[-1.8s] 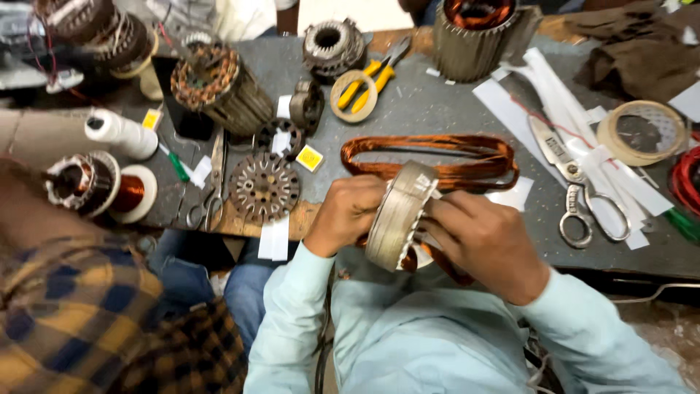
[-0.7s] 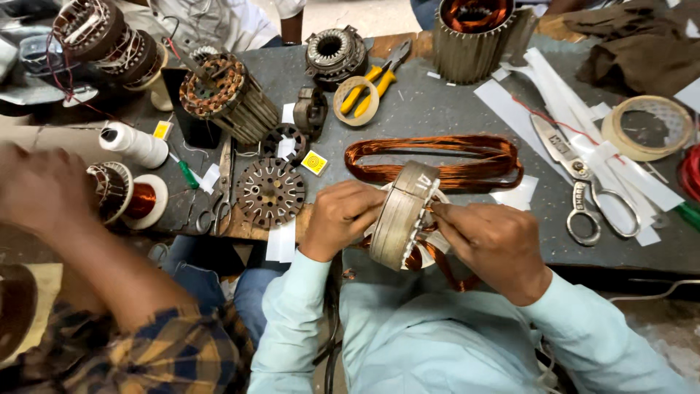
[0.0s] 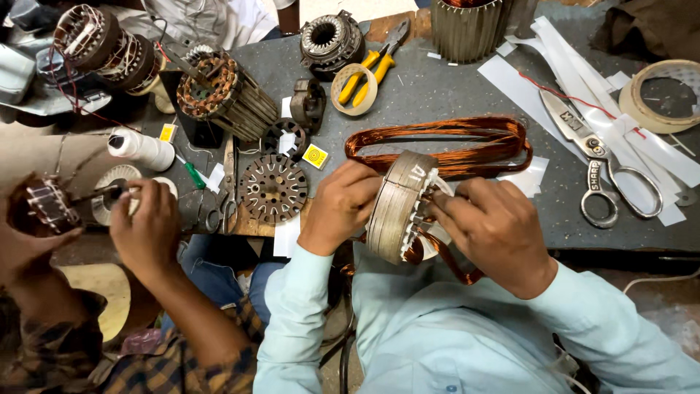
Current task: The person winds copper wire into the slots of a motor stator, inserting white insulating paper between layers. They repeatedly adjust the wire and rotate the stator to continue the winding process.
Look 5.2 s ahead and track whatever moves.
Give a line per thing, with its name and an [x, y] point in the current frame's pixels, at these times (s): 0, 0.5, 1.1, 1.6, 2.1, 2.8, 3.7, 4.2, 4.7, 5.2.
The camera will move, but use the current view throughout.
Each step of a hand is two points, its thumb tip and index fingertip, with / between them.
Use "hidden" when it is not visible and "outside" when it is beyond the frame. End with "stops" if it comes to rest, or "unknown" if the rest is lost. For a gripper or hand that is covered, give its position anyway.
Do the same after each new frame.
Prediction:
small copper wire coil: [451, 263] [450, 264] [450, 268] [464, 251] [464, 251] [464, 251] [464, 251] [452, 265] [454, 262] [447, 268]
small white insulating paper piece: hidden hidden hidden hidden hidden [476, 312] [441, 199] [433, 199] hidden hidden
left hand: [376, 196]/[382, 182] [367, 199]/[382, 182] [378, 190]/[375, 185] [335, 233]/[330, 221] [456, 318]/[454, 297] [461, 310]/[464, 307] [388, 195]/[387, 181] [379, 188]/[378, 164] [377, 189]/[383, 177] [376, 191]/[381, 179]
right hand: [435, 210]/[443, 202] [439, 209]/[446, 199] [435, 210]/[438, 200] [513, 227]/[519, 195] [497, 296]/[496, 279] [481, 317]/[479, 304] [454, 217]/[445, 202] [436, 203]/[445, 187] [446, 229]/[431, 208] [442, 223]/[427, 210]

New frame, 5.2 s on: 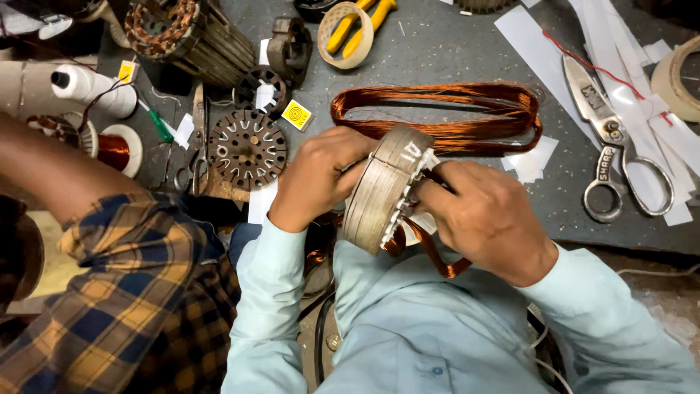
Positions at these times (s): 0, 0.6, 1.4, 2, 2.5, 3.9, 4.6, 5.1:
small copper wire coil: [440, 257] [437, 256] [449, 257] [423, 258] [454, 265] [469, 252] [456, 250] [449, 242]
left hand: [365, 162]/[372, 148] [393, 222]/[359, 196] [404, 211]/[345, 219] [368, 172]/[373, 161] [389, 305]/[401, 269] [436, 291]/[438, 279] [438, 290]/[429, 274] [440, 272]/[434, 267]
right hand: [439, 206]/[424, 191] [461, 237]/[446, 213] [494, 254]/[480, 243] [417, 231]/[408, 207] [505, 280]/[489, 277] [529, 277]/[530, 249] [528, 260]/[497, 252] [522, 251]/[485, 248]

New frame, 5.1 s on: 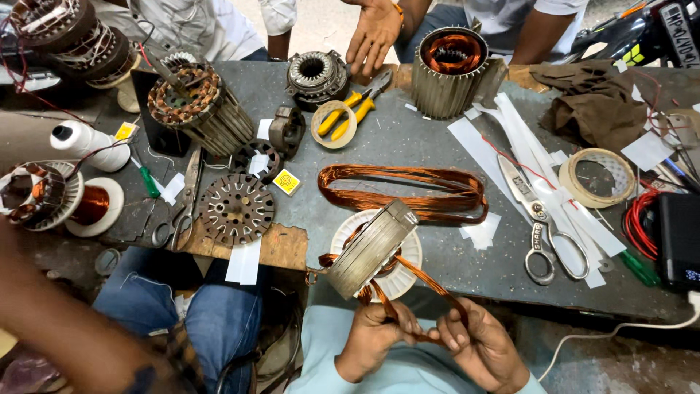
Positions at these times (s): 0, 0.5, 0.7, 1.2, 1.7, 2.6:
small copper wire coil: [418, 306] [434, 307] [406, 268] [408, 311] [412, 298] [409, 269]
left hand: [411, 336]/[405, 330] outside/[438, 377] [462, 330]/[468, 316] [398, 325]/[394, 314] [351, 247]/[339, 164] [327, 225]/[330, 213]
right hand: [480, 314]/[449, 311] [450, 340]/[425, 311] [417, 337]/[414, 309] [404, 309]/[401, 280] [395, 310]/[388, 288] [410, 283]/[410, 271]

